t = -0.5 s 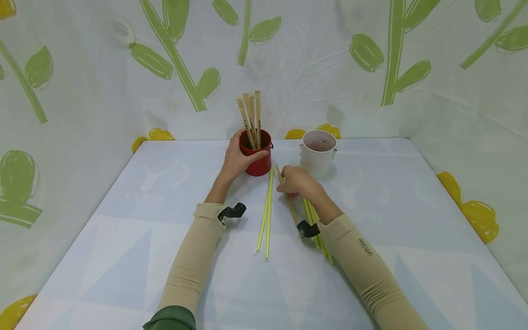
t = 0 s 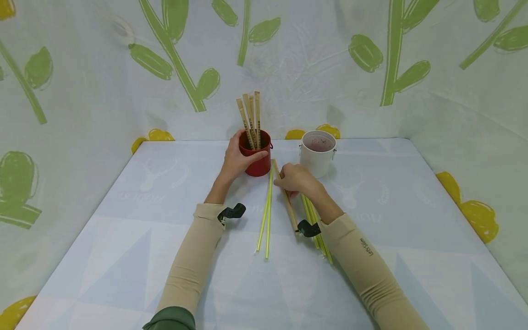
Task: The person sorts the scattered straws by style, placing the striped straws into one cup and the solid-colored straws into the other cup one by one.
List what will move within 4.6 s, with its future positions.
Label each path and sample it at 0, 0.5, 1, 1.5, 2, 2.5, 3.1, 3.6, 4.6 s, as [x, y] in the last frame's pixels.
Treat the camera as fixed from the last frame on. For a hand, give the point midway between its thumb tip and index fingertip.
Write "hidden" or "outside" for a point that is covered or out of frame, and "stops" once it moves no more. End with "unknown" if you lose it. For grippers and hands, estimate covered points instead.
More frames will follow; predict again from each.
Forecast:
brown paper-wrapped straw: [285, 195] [281, 186] [280, 178] [279, 168] [277, 153] [277, 142] [271, 102] [262, 105] [259, 122]
right hand: [278, 185] [275, 173] [273, 163] [275, 153] [274, 147] [273, 140] [266, 106] [259, 108] [256, 135]

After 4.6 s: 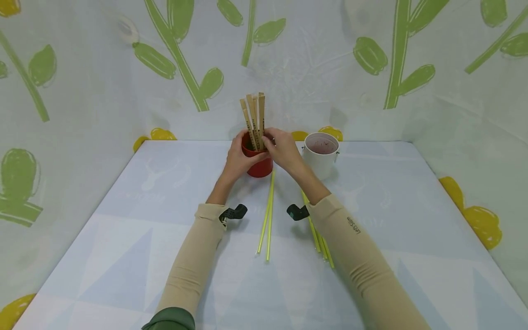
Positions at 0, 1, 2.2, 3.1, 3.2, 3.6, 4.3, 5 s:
left hand: [257, 141] [258, 141] [258, 140] [258, 141] [258, 141] [258, 140] [265, 126] [286, 147]
right hand: [259, 136] [260, 132] [261, 139] [279, 140] [280, 140] [286, 139] [309, 139] [314, 142]

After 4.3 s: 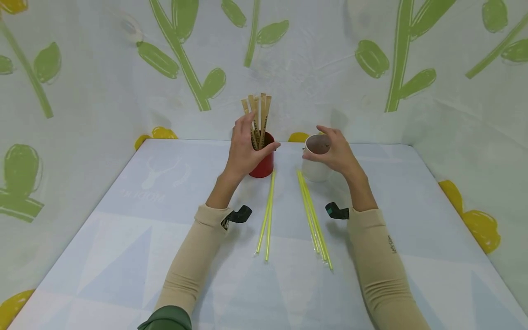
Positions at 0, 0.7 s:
left hand: [266, 126] [286, 148]

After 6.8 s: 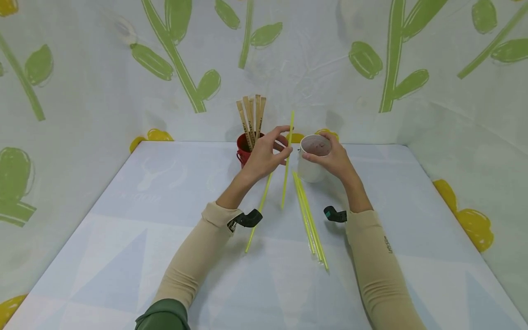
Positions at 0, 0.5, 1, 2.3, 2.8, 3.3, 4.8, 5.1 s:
yellow plastic straw: [288, 159] [292, 150] [293, 136] [310, 95] [316, 87] [318, 102] [324, 123] [319, 123]
left hand: [291, 138] [294, 129] [295, 118] [313, 76] [318, 70] [320, 87] [323, 114] [321, 115]

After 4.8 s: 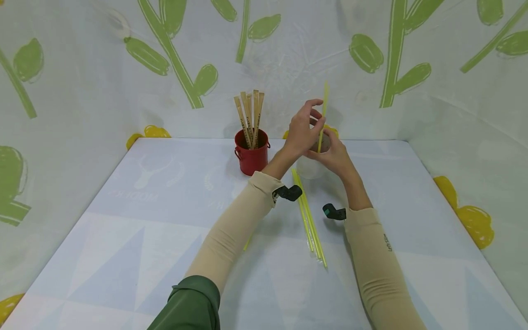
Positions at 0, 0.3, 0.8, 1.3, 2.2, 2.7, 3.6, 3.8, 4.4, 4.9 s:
left hand: [322, 109] [320, 111] [313, 112] [303, 119] [282, 136] [272, 144] [266, 156] [266, 160] [264, 176] [264, 185]

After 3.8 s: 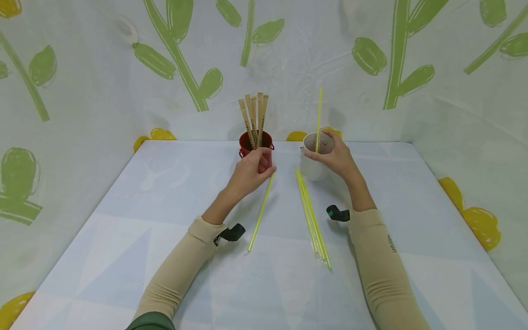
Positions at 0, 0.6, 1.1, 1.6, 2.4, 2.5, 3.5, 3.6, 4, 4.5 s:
left hand: [271, 162] [268, 177] [268, 186] [269, 188] stops

